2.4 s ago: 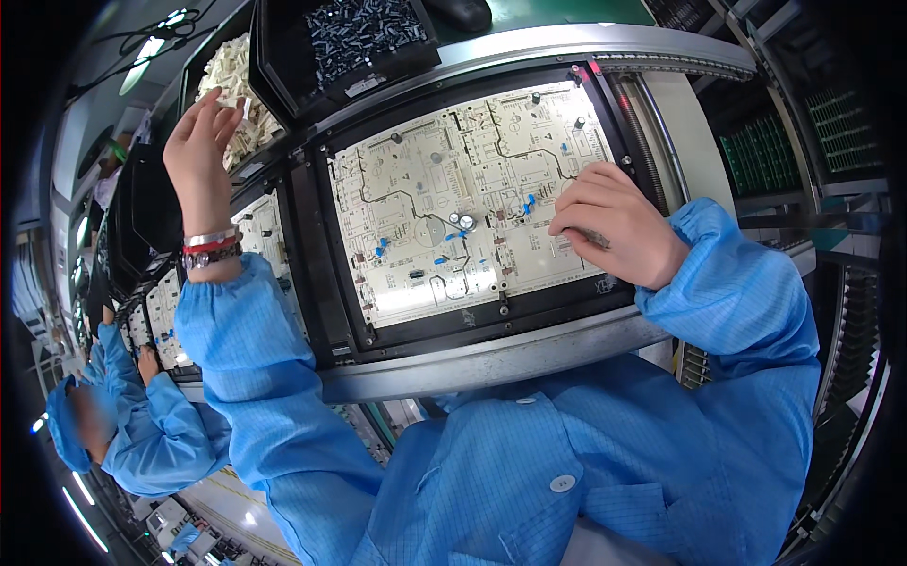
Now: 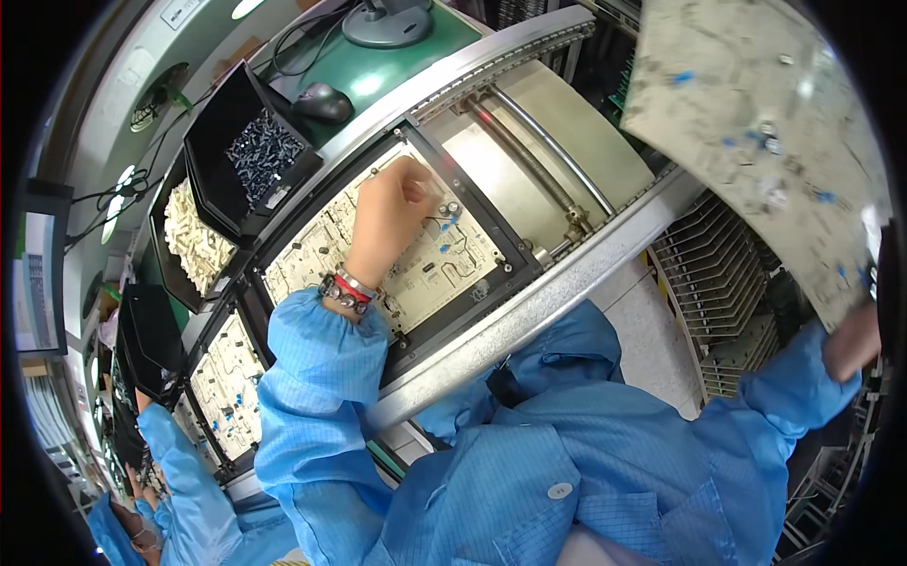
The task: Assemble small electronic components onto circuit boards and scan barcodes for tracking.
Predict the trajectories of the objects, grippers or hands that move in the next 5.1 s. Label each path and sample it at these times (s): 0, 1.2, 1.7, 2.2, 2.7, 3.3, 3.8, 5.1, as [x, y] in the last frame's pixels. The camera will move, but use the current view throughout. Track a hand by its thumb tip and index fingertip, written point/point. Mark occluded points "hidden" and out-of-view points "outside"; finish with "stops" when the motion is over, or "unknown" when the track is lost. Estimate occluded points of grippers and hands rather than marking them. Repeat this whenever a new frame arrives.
cream circuit board: hidden [512, 36] [603, 1] [529, 64] [401, 209] [556, 301] [656, 216] [593, 102]
black board carrier tray: hidden hidden [405, 485] [402, 485] outside [438, 348] [590, 175] [620, 176]
left hand: [437, 197]/[428, 180] [380, 255]/[383, 207] [345, 518]/[342, 522] [348, 520]/[350, 526] outside [388, 475]/[319, 460] [418, 111]/[401, 113] [518, 176]/[470, 148]

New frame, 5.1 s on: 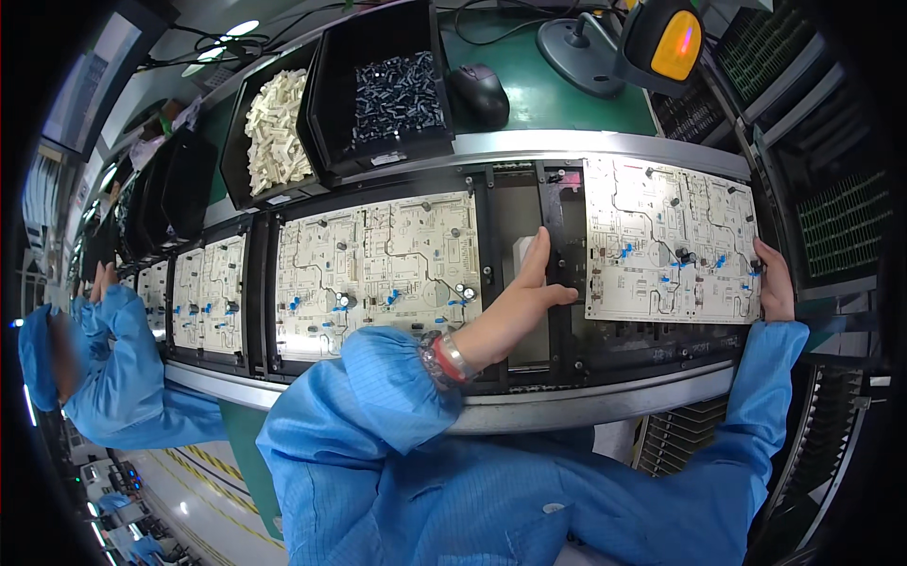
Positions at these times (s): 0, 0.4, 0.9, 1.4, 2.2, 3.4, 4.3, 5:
cream circuit board: [669, 243] [665, 234] [647, 235] [649, 256] [638, 267] [619, 272] [621, 265] [618, 265]
black board carrier tray: [645, 337] [631, 337] [637, 343] [637, 362] stops
left hand: [562, 291]/[539, 232] [558, 282]/[525, 233] [551, 287]/[507, 233] [522, 304]/[507, 219] [554, 340]/[573, 309] [547, 373]/[563, 323] [520, 353]/[554, 321] [540, 219]/[556, 198]
right hand: [755, 237]/[742, 237] [747, 235]/[733, 234] [748, 234]/[732, 230] [756, 224]/[740, 217] [740, 229]/[732, 207] [667, 372]/[660, 334] [738, 343]/[735, 309] [727, 227]/[715, 208]

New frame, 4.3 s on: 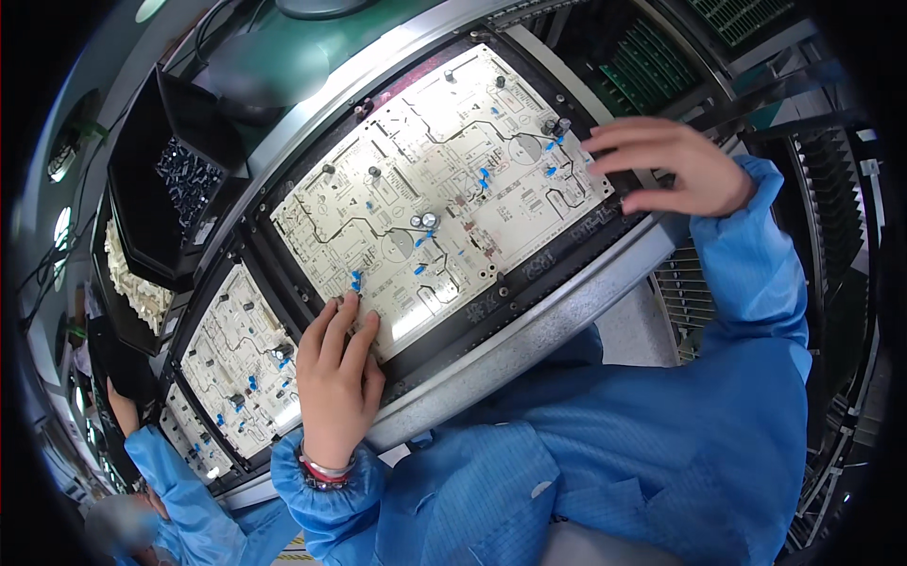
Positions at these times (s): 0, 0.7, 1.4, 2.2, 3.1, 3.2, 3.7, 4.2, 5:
cream circuit board: [432, 198] [410, 215] stops
left hand: [363, 362]/[371, 318] [297, 239]/[297, 208] [288, 211]/[262, 183] [281, 224]/[254, 216] [274, 239]/[248, 201] [279, 232]/[253, 202] [281, 229]/[262, 201] [219, 270]/[222, 240] [154, 277]/[149, 259]
right hand: [630, 210]/[599, 172] [501, 88]/[467, 77] [373, 112]/[385, 104] [478, 37]/[492, 36] [474, 38]/[487, 37] [475, 39]/[486, 37] [475, 30]/[489, 26] [203, 174]/[176, 176] [190, 161]/[190, 152]

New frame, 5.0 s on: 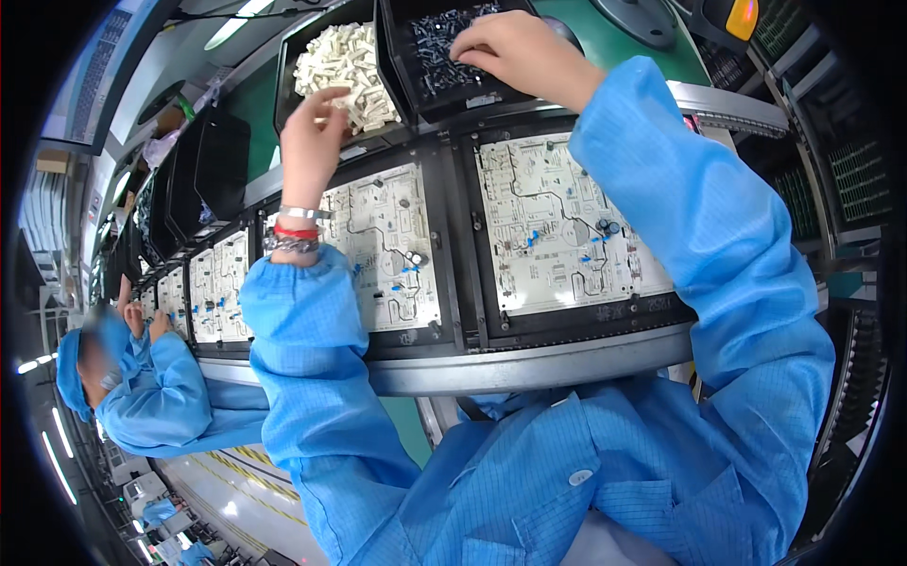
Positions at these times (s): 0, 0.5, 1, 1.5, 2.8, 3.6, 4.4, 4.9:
small white connector: [335, 105] [524, 171] [530, 184] [538, 181] hidden hidden hidden hidden
small white connector: hidden hidden hidden hidden hidden hidden [344, 73] [361, 262]
small black capacitor: hidden [553, 252] [557, 271] [557, 272] hidden [563, 266] stops
small black capacitor: hidden hidden hidden hidden hidden hidden [692, 193] [662, 193]
left hand: [345, 108]/[351, 93] [524, 191]/[525, 152] [525, 197]/[531, 171] [534, 197]/[540, 173] [584, 211]/[593, 172] [589, 203]/[616, 175] [351, 69]/[344, 63] [340, 270]/[366, 243]
right hand: [475, 55]/[473, 49] [560, 255]/[556, 243] [567, 273]/[563, 261] [570, 275]/[564, 262] [495, 50]/[488, 47] [664, 75]/[652, 57] [692, 203]/[683, 192] [684, 201]/[677, 192]

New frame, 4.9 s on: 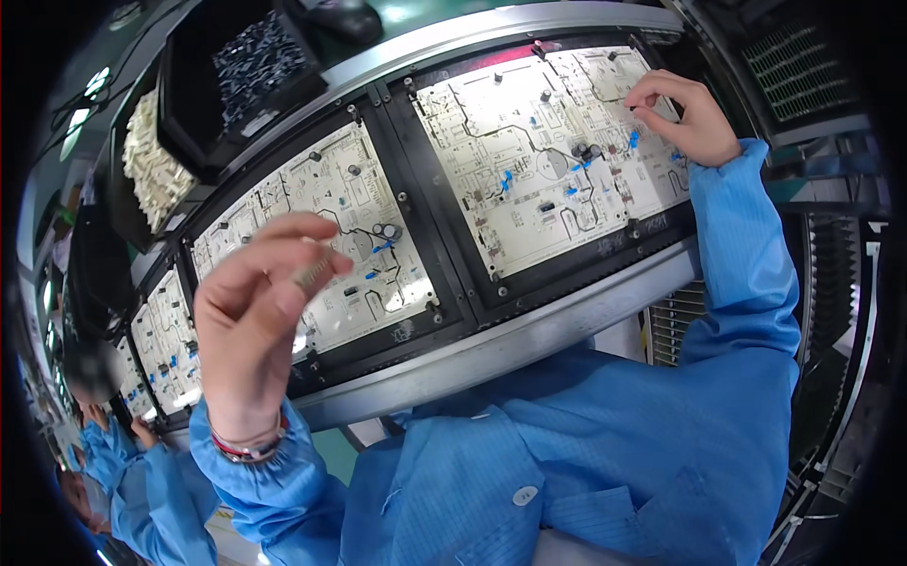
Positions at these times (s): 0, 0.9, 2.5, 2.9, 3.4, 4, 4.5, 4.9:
small white connector: [315, 275] [571, 225] hidden hidden hidden hidden hidden hidden
small black capacitor: [632, 108] [654, 169] [676, 176] stops
left hand: [291, 295]/[313, 246] [561, 242]/[579, 210] [628, 108]/[630, 83] [629, 110]/[634, 85] [617, 108]/[625, 80] [612, 107]/[618, 80] [609, 112]/[617, 86] [614, 110]/[626, 92]
right hand: [642, 114]/[634, 106] [658, 173]/[649, 165] [735, 143]/[728, 127] [736, 144]/[729, 127] [738, 141]/[730, 126] [737, 140]/[729, 125] [733, 143]/[726, 126] [730, 143]/[723, 125]

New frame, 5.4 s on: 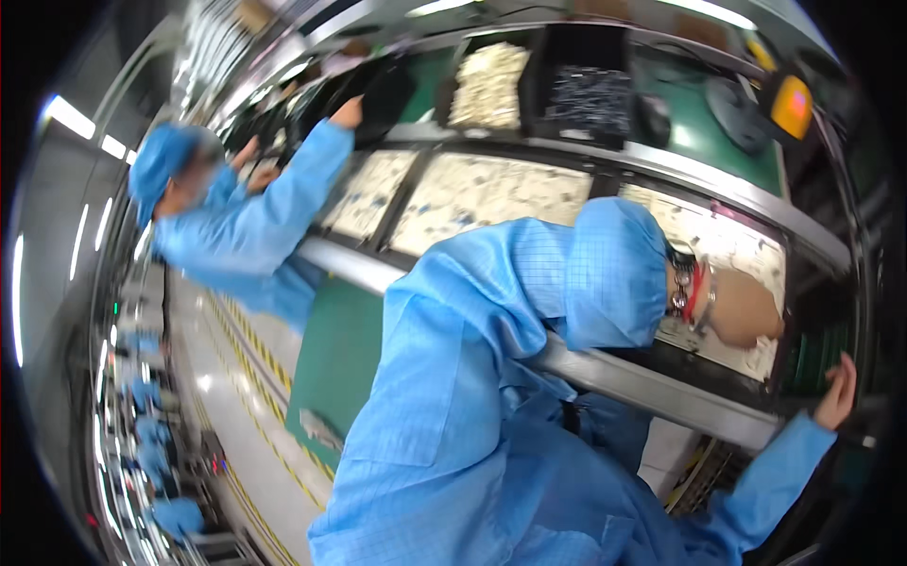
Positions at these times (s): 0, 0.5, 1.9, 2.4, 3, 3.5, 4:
black and yellow barcode scanner: [784, 102] [784, 102] [792, 104] [821, 75] hidden hidden [784, 551]
left hand: [748, 339]/[763, 335] [635, 391]/[678, 364] [616, 418]/[628, 413] [620, 422]/[631, 421] [639, 423]/[645, 422] [655, 387]/[680, 363] [764, 491]/[811, 468]
right hand: [840, 373]/[844, 357] [829, 373]/[835, 360] [779, 91]/[814, 95] unknown

